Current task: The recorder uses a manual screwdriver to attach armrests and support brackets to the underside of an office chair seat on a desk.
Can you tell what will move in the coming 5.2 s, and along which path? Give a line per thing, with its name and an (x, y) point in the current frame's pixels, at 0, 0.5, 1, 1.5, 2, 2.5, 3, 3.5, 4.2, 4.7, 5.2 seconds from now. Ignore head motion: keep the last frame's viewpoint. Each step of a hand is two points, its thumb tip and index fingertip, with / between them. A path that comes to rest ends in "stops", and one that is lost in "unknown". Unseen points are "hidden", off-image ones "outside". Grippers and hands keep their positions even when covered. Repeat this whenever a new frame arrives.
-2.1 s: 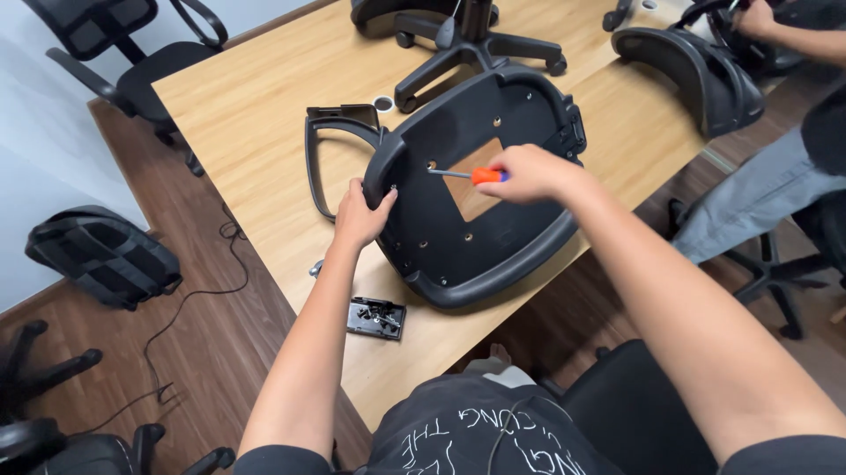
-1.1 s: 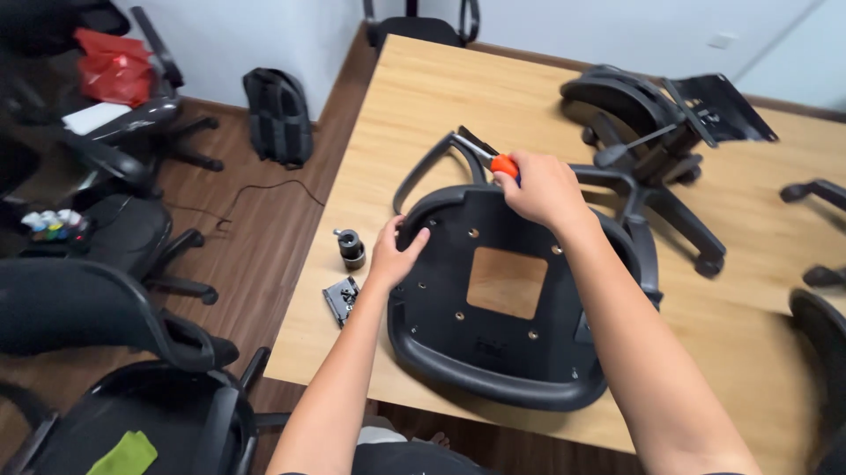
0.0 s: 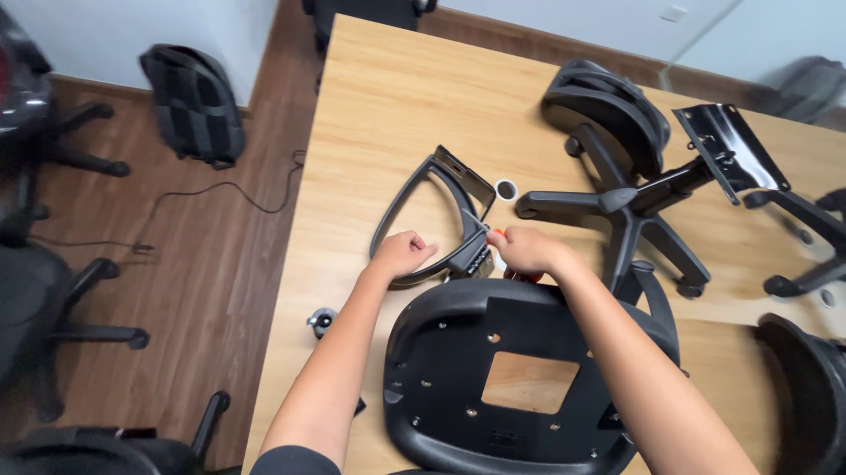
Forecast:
black office chair seat: (526, 379) (526, 379) (526, 379) (540, 395) (551, 397) (575, 411) (585, 406) (567, 407) (551, 385) (577, 381) (575, 367)
orange and blue screwdriver: (498, 234) (494, 233) (491, 235) (511, 291) (548, 298) (598, 332) (603, 337) (579, 342) (576, 311) (610, 303) (612, 287)
black loop armrest with mounting plate: (426, 224) (416, 211) (414, 216) (411, 220) (418, 245) (423, 285) (430, 326) (443, 335) (404, 344) (429, 329) (437, 275)
left hand: (437, 249)/(421, 250) (458, 268)/(446, 246) (451, 253)/(445, 238) (425, 251)/(425, 224) (410, 284)/(424, 243) (391, 322)/(412, 276) (400, 378)/(413, 335) (392, 386)/(430, 336) (405, 390)/(423, 337) (430, 372)/(441, 328) (416, 329)/(429, 306)
right hand: (487, 231)/(505, 263) (488, 227)/(502, 259) (484, 231)/(498, 254) (529, 347)/(517, 299) (556, 356)/(548, 310) (623, 399)/(608, 346) (637, 396)/(612, 346) (617, 398)/(578, 347) (601, 370)/(581, 312) (630, 365)/(613, 306) (627, 350)/(622, 299)

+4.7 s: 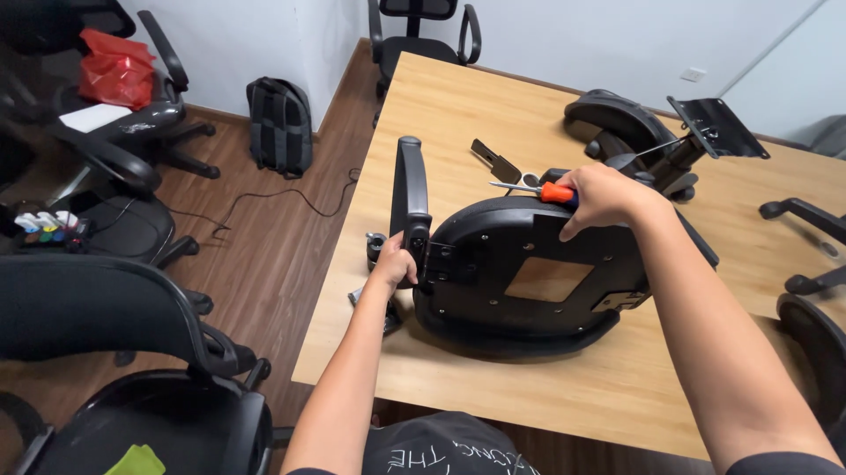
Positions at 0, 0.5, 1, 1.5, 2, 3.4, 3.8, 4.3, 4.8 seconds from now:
black office chair seat: (534, 280) (532, 267) (511, 254) (500, 253) (517, 242) (542, 235) stops
orange and blue screwdriver: (554, 193) (557, 182) (539, 172) (530, 173) (503, 149) (432, 170) (432, 174) stops
black loop armrest with mounting plate: (411, 208) (429, 188) (418, 190) (402, 188) (419, 180) (419, 167) stops
left hand: (414, 269)/(429, 238) (412, 248)/(426, 232) (403, 243)/(419, 222) (405, 243)/(410, 220) (416, 236)/(420, 216) (417, 237)/(400, 218) (373, 301)/(372, 285) (381, 278)/(376, 272) (364, 267)/(363, 266)
right hand: (567, 242)/(560, 201) (565, 231)/(569, 198) (540, 217)/(547, 182) (514, 212)/(535, 180) (489, 155)/(505, 159) (426, 199)/(426, 165) (426, 203)/(427, 170) stops

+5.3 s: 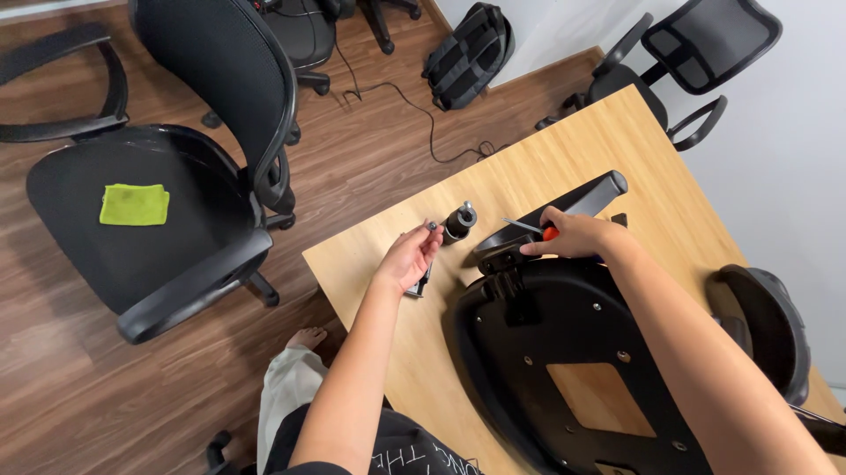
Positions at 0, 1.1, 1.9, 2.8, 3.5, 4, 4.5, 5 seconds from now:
orange and blue screwdriver: (549, 234) (548, 228) (544, 225) (542, 227) (542, 223) (541, 222) stops
small dark screw: (431, 227) (446, 249) (507, 311) (506, 306) (498, 285) (503, 279) (504, 281) (507, 285)
left hand: (426, 226)/(432, 223) (454, 255)/(449, 250) (519, 322)/(508, 307) (506, 309)/(507, 302) (497, 290)/(493, 281) (505, 283)/(503, 271) (506, 284)/(503, 274) (508, 286)/(501, 280)
right hand: (522, 251)/(543, 227) (522, 247)/(540, 224) (524, 250)/(535, 220) (530, 268)/(528, 213) (518, 245)/(535, 214) (518, 246)/(533, 219) (516, 246)/(542, 223) (516, 249)/(543, 215)

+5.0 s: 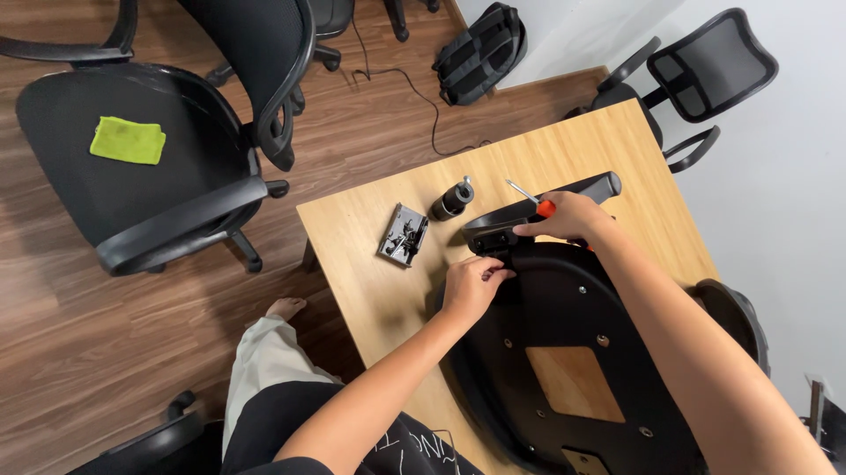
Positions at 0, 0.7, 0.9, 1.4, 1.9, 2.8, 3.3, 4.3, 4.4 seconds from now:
right hand: (519, 237)/(548, 208) (549, 241)/(538, 207) (553, 239)/(538, 208) (557, 234)/(527, 208) (559, 232)/(532, 216) stops

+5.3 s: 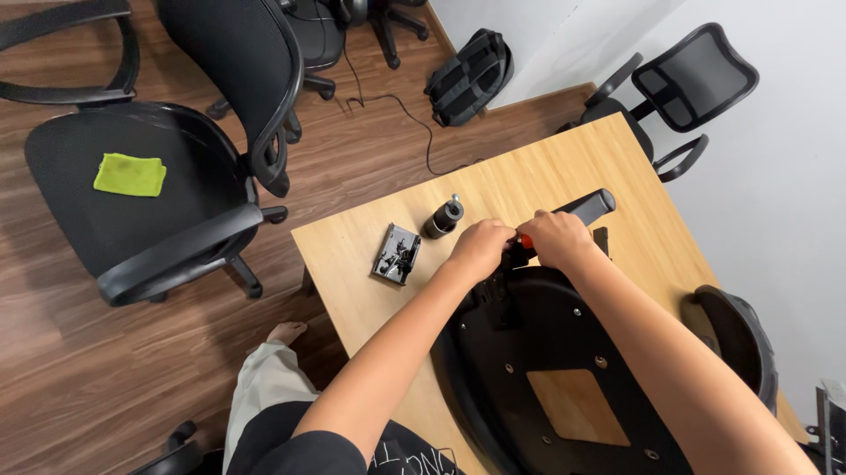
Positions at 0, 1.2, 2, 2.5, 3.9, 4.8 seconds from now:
orange and blue screwdriver: (525, 241) (526, 241) (525, 243) (522, 240) (458, 255) (456, 283)
left hand: (499, 243)/(507, 243) (494, 246)/(507, 235) (492, 251)/(511, 236) (493, 250)/(513, 232) (465, 237)/(462, 243) (433, 269)/(439, 271)
right hand: (545, 249)/(523, 237) (551, 253)/(530, 235) (550, 211)/(536, 223) (552, 220)/(574, 252) (559, 221)/(563, 227) (557, 210)/(560, 220)

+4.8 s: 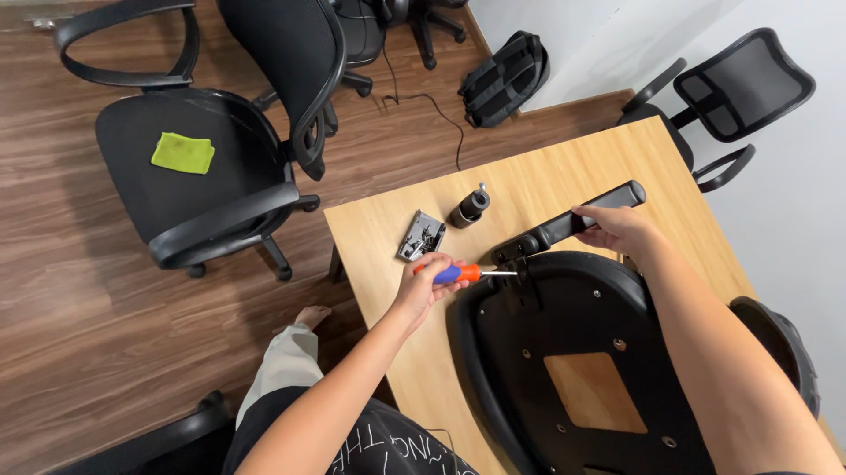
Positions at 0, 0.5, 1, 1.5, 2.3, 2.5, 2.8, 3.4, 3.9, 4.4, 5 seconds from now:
orange and blue screwdriver: (468, 273) (474, 281) (471, 281) (472, 279) (475, 286) stops
left hand: (445, 258)/(452, 261) (452, 264)/(458, 270) (450, 267)/(457, 271) (449, 266)/(453, 287) (460, 284)/(464, 292) (457, 270)/(461, 296) (464, 292)/(464, 292) (468, 281)/(462, 287) (478, 270)/(462, 305) (489, 292)/(464, 292) (481, 303)/(458, 296)

